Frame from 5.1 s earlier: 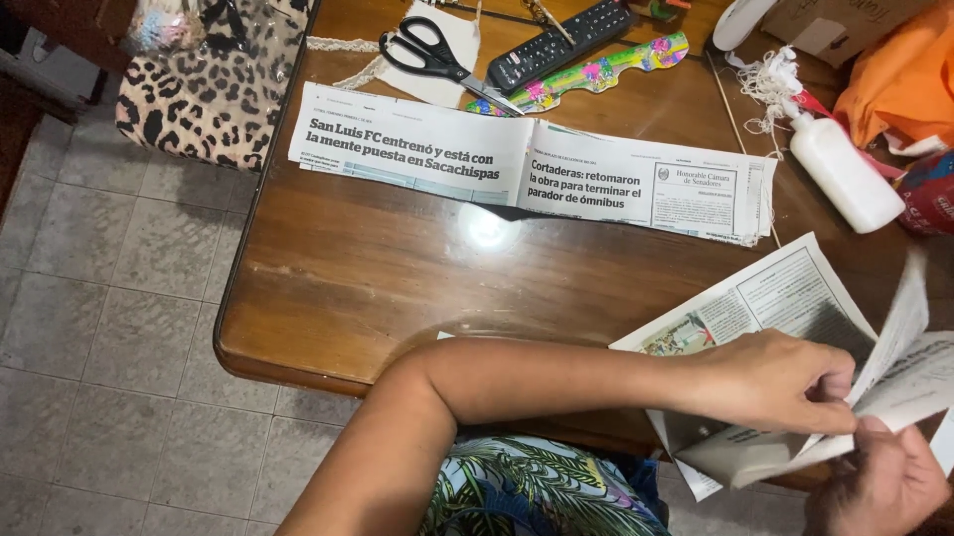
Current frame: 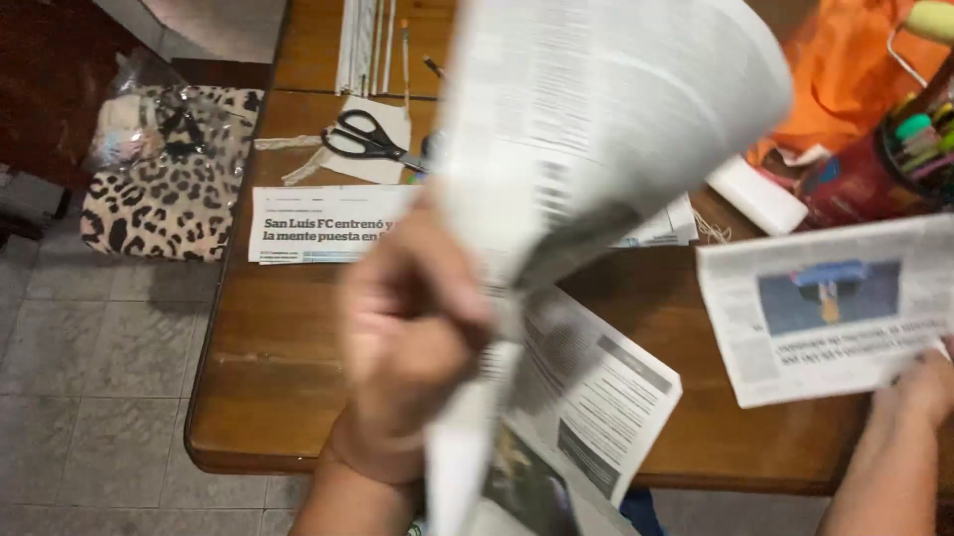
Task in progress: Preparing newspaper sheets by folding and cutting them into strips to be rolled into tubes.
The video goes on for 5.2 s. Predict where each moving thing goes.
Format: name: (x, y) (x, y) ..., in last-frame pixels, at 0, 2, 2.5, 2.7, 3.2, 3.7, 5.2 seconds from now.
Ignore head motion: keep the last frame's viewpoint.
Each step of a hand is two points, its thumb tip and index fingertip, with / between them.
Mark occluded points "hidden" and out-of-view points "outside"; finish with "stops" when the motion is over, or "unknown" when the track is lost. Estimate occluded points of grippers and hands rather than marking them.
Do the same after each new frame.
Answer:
double-page newspaper sheet: (544, 268) (738, 372) (741, 360) (647, 391) (535, 330) stops
folded stack of newspaper pages: (827, 310) (719, 329) stops
left hand: (468, 322)/(448, 314) (790, 478)/(810, 464) (545, 394)/(580, 361) (388, 343)/(435, 309) (479, 358)/(495, 327) (542, 391)/(551, 342) (311, 434)/(345, 378)

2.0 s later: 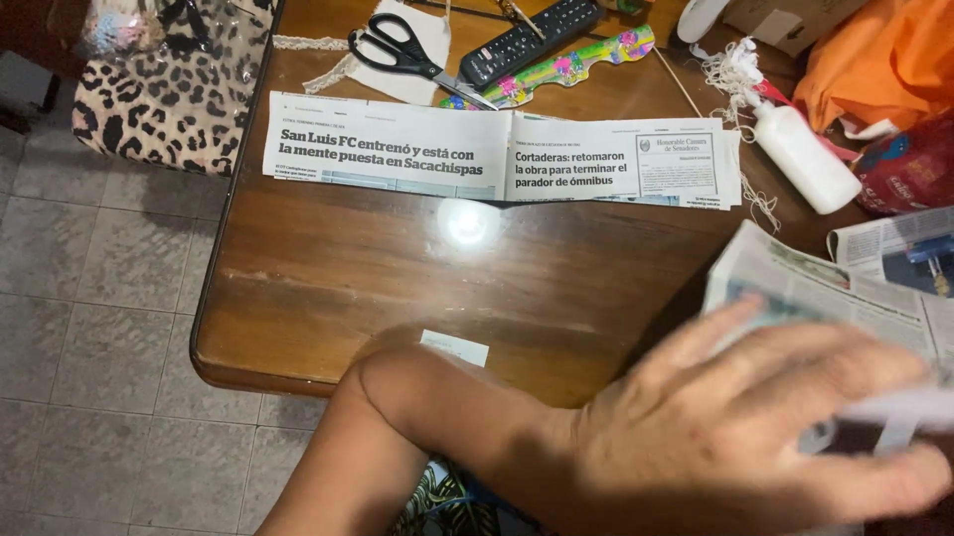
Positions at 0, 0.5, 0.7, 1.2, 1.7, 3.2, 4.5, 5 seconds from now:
double-page newspaper sheet: (850, 350) (829, 337) (713, 359) (548, 285) (565, 295) (558, 292) stops
left hand: (891, 469)/(940, 459) (588, 350)/(637, 319) (426, 278)/(487, 245) (498, 305)/(519, 275) (559, 346)/(575, 297) (317, 363)/(356, 311) (328, 342)/(347, 320) (330, 341)/(346, 321)

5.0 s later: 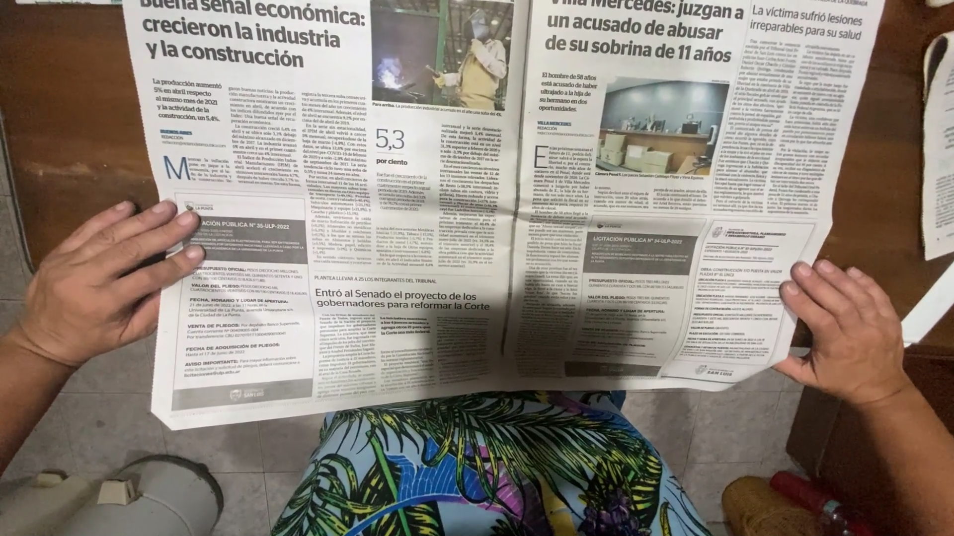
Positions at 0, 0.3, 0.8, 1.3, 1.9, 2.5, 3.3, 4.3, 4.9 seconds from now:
left hand: (183, 285)/(199, 253) (187, 288)/(200, 253) (185, 289)/(201, 255) (185, 287)/(200, 255) (186, 289)/(198, 255) (178, 284)/(194, 253) (181, 291)/(192, 255) (176, 303)/(185, 262) (166, 301)/(185, 259)

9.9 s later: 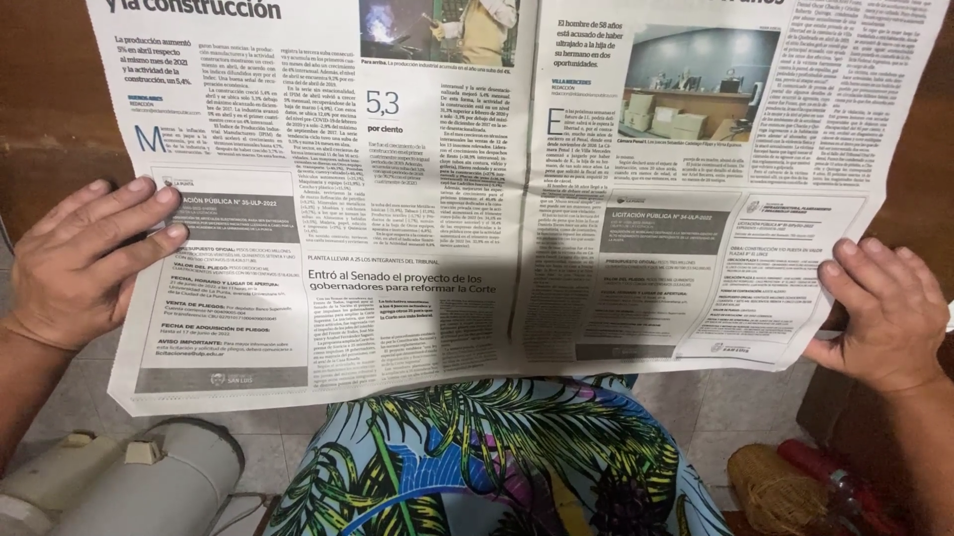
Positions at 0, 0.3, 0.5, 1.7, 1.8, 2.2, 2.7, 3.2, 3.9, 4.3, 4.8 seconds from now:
double-page newspaper sheet: (529, 141) (530, 140) (530, 139) (530, 121) (530, 119) (532, 115) stops
left hand: (168, 266)/(183, 230) (168, 265)/(183, 230) (169, 263)/(181, 229) (166, 244)/(173, 206) (166, 245)/(172, 205) (168, 241)/(171, 201) (163, 239)/(163, 199) (163, 243)/(163, 199) (153, 240)/(159, 197) (150, 227)/(160, 191) (146, 233)/(158, 194)
right hand: (787, 334)/(829, 266) (787, 331)/(828, 264) (787, 328)/(829, 264) (793, 315)/(836, 245) (796, 317)/(836, 244) stops

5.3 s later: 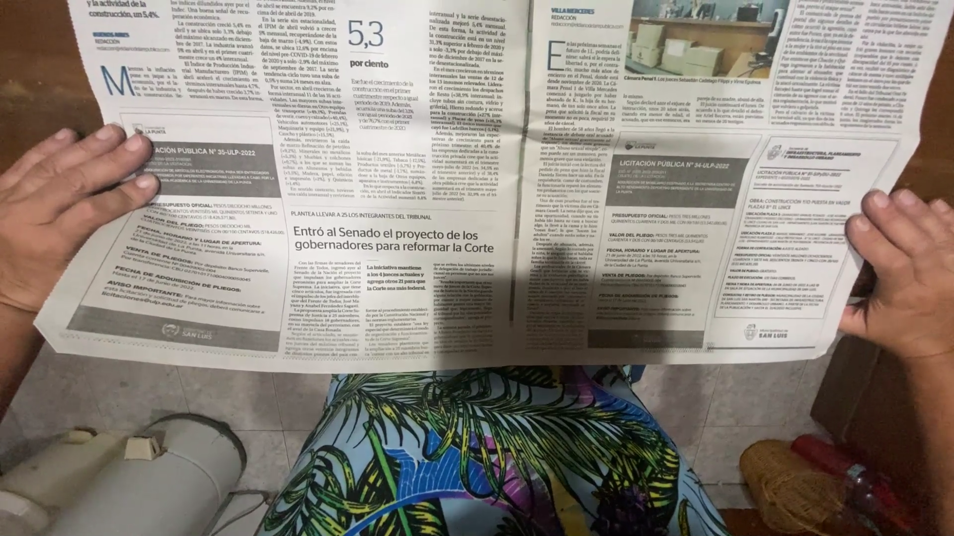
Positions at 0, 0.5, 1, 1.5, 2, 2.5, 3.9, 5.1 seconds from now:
double-page newspaper sheet: (526, 89) (528, 92) (526, 91) (526, 91) (527, 90) (525, 86) (525, 65) (527, 59)
left hand: (137, 217)/(149, 178) (133, 213)/(149, 181) (136, 216)/(148, 177) (125, 213)/(146, 181) (133, 216)/(148, 179) (132, 217)/(146, 178) (168, 209)/(146, 158) (170, 206)/(144, 139)
right hand: (809, 299)/(857, 223) (814, 303)/(858, 226) (808, 303)/(855, 225) (813, 309)/(860, 223) (807, 301)/(859, 224) (808, 297)/(857, 220) (823, 264)/(855, 193) (832, 259)/(865, 181)

